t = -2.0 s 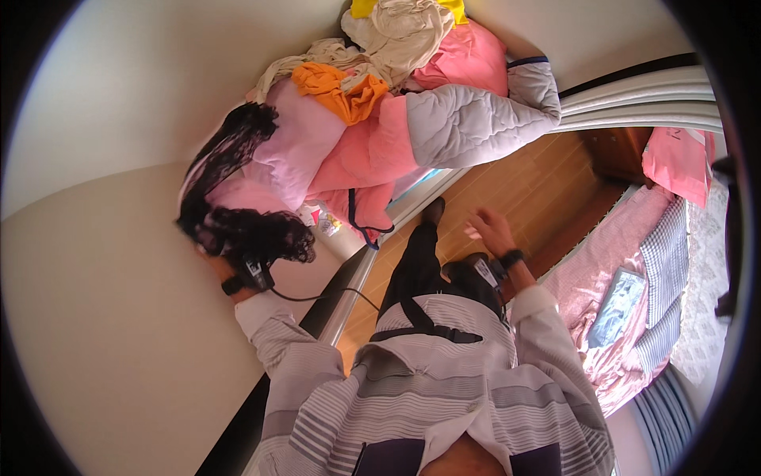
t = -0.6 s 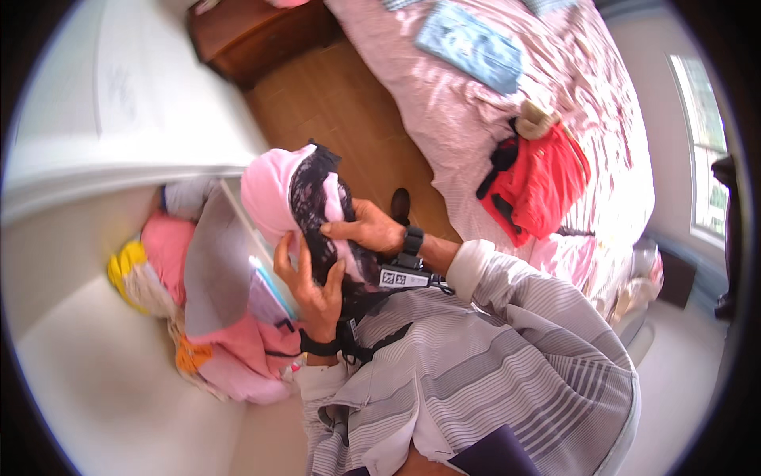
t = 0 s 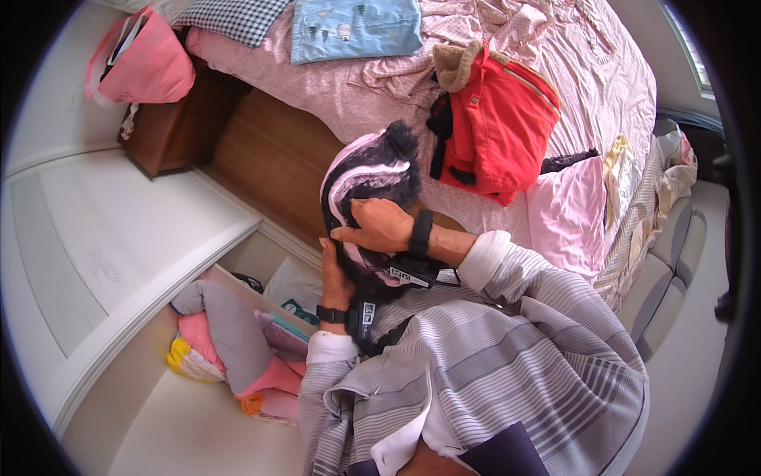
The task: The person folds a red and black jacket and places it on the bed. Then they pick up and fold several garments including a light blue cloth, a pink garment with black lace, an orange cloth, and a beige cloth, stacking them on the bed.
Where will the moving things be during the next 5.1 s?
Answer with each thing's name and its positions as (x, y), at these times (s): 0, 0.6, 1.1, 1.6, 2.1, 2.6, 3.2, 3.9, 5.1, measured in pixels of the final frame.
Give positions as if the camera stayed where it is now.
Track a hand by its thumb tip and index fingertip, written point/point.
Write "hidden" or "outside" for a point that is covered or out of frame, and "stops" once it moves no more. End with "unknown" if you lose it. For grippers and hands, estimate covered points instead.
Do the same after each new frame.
pink garment with black lace: (371, 184) (352, 206) (346, 179) (367, 187) (376, 170) (365, 116) (363, 9) (361, 41) (345, 33)
left hand: (319, 240)/(344, 223) (350, 232)/(361, 218) (364, 207)/(373, 201) (348, 205)/(349, 192) (365, 199)/(354, 181) (352, 102)/(325, 90) (321, 44)/(314, 30) (306, 92)/(304, 92) (313, 98)/(307, 92)
right hand: (334, 237)/(358, 220) (366, 276)/(362, 217) (380, 239)/(387, 193) (392, 184)/(388, 176) (415, 165)/(395, 152) (396, 99)/(377, 81) (411, 42)/(414, 43) (423, 84)/(429, 84) (344, 3)/outside

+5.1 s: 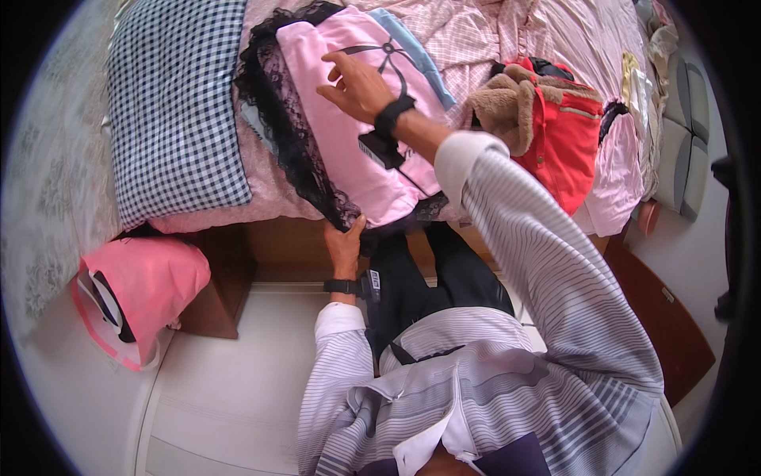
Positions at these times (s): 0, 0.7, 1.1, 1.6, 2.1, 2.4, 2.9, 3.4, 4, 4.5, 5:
pink garment with black lace: (345, 125) (330, 115) (354, 117) (353, 125) (355, 130) (328, 117) (341, 164) hidden (376, 133) (366, 111) (333, 86)
left hand: (362, 216)/(345, 206) (365, 222)/(346, 211) (363, 218)/(345, 211) (359, 216)/(340, 208) (334, 223)/(332, 214) (271, 275)/(281, 241) (177, 277)/(196, 233) (37, 304)/(25, 235) (355, 250)/(353, 247) (259, 189)/(254, 168) (280, 150)/(259, 157)
right hand: (320, 91)/(326, 64) (267, 111)/(265, 95) (436, 139)/(443, 120) (449, 155)/(455, 151) (449, 102)/(458, 92) outside outside unknown

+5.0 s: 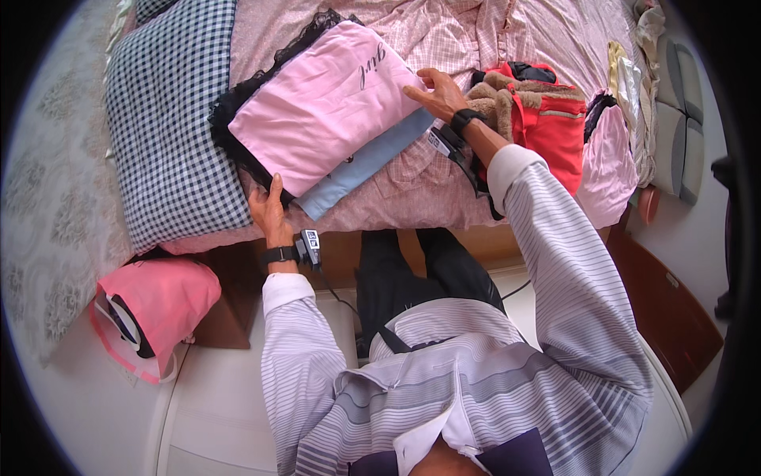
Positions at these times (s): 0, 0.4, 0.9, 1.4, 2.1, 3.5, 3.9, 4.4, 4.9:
pink garment with black lace: (321, 109) (315, 109) (305, 107) (253, 60) (424, 64) (332, 47) (341, 122) (335, 126) (338, 133)
left hand: (277, 174)/(258, 180) (272, 167)/(262, 168) (298, 171)/(320, 170) (188, 111)/(205, 86) (314, 135)/(312, 130) (217, 114)/(224, 94) (302, 196)/(302, 191) (297, 200)/(294, 194) (304, 219)/(305, 216)
right hand: (405, 90)/(421, 74) (389, 74)/(397, 67) (351, 59)/(360, 56) outside (535, 46)/(533, 41) (485, 1)/outside (421, 107)/(425, 101) (420, 113)/(426, 101) (427, 126)/(432, 113)

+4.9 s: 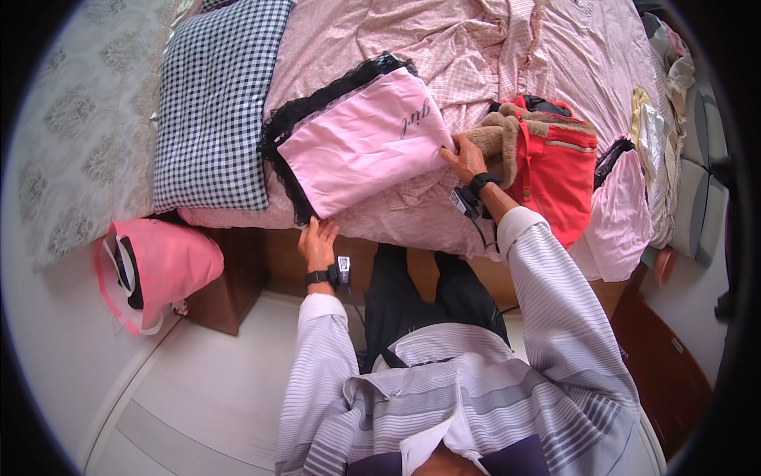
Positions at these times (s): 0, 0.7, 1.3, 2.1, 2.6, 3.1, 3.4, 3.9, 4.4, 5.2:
orange cloth: hidden hidden (407, 455) (407, 455) (410, 449) (403, 444) outside outside (400, 448) (400, 437)
left hand: (314, 217)/(316, 216) (358, 305)/(356, 302) (398, 382)/(396, 380) (409, 441)/(415, 444) (421, 444)/(423, 441) (399, 439)/(405, 442) outside (390, 471)/(384, 471) (402, 439)/(388, 437) (406, 427)/(399, 425)
right hand: (441, 149)/(449, 139) (466, 243)/(464, 239) (473, 227)/(470, 223) (426, 307)/(424, 301) (413, 318)/(411, 312) (419, 319)/(417, 312) (429, 310)/(428, 303) (404, 417)/(388, 407) (392, 422)/(388, 412) (410, 404)/(394, 385)

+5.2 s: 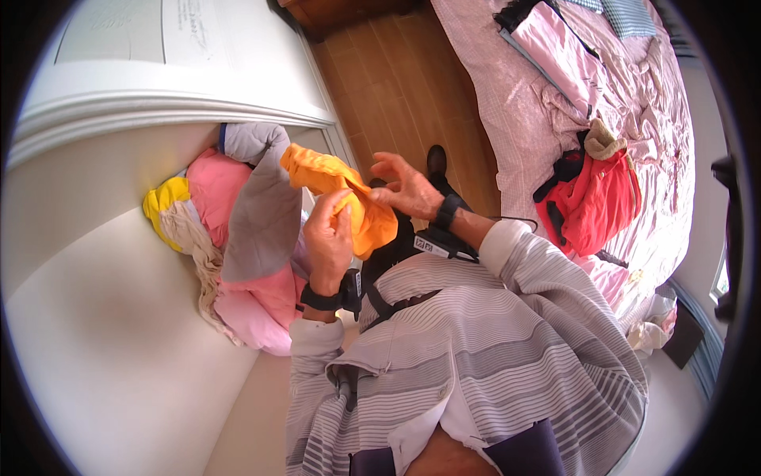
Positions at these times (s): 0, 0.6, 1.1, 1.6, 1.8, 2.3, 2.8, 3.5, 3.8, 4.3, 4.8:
orange cloth: (345, 196) (380, 173) (403, 205) (466, 201) (500, 185) (560, 171) (605, 140) (603, 85) (618, 81) (638, 65) (579, 61)
left hand: (346, 206)/(345, 192) (352, 201)/(359, 189) (353, 211)/(363, 195) (391, 188)/(397, 183) (420, 168)/(427, 163) (491, 136)/(500, 133) (546, 101)/(550, 99) (545, 52)/(549, 53) (557, 50)/(560, 51) (581, 38)/(579, 38) (531, 37)/(524, 38)
right hand: (373, 193)/(377, 161) (415, 167)/(418, 139) (420, 179)/(420, 172) (482, 206)/(481, 191) (507, 203)/(509, 189) (552, 190)/(557, 179) (601, 157)/(606, 148) (598, 133)/(602, 128) (617, 125)/(621, 123) (650, 95)/(654, 93) (589, 104)/(588, 115)

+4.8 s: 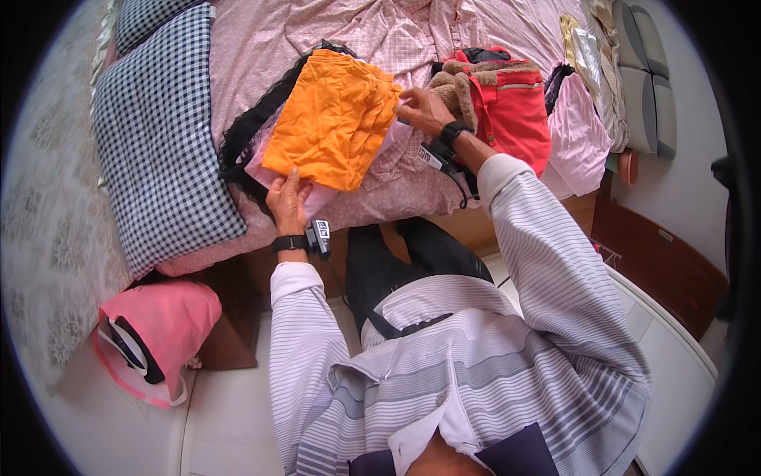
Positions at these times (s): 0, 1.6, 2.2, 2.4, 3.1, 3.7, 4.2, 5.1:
orange cloth: (333, 119) (321, 133) (440, 180) (514, 203) (572, 195) (577, 149) (555, 145) (610, 152)
left hand: (294, 170)/(291, 168) (281, 171)/(281, 164) (378, 198)/(375, 180) (487, 208)/(481, 194) (575, 178)/(571, 174) (565, 159)/(560, 157) (550, 170)/(546, 170) (604, 141)/(600, 135)
right hand: (393, 106)/(401, 97) (355, 107)/(363, 102) (486, 170)/(480, 159) (540, 195)/(537, 185) (589, 200)/(583, 194) (593, 163)/(589, 162) (555, 178)/(544, 181) (616, 174)/(614, 167)

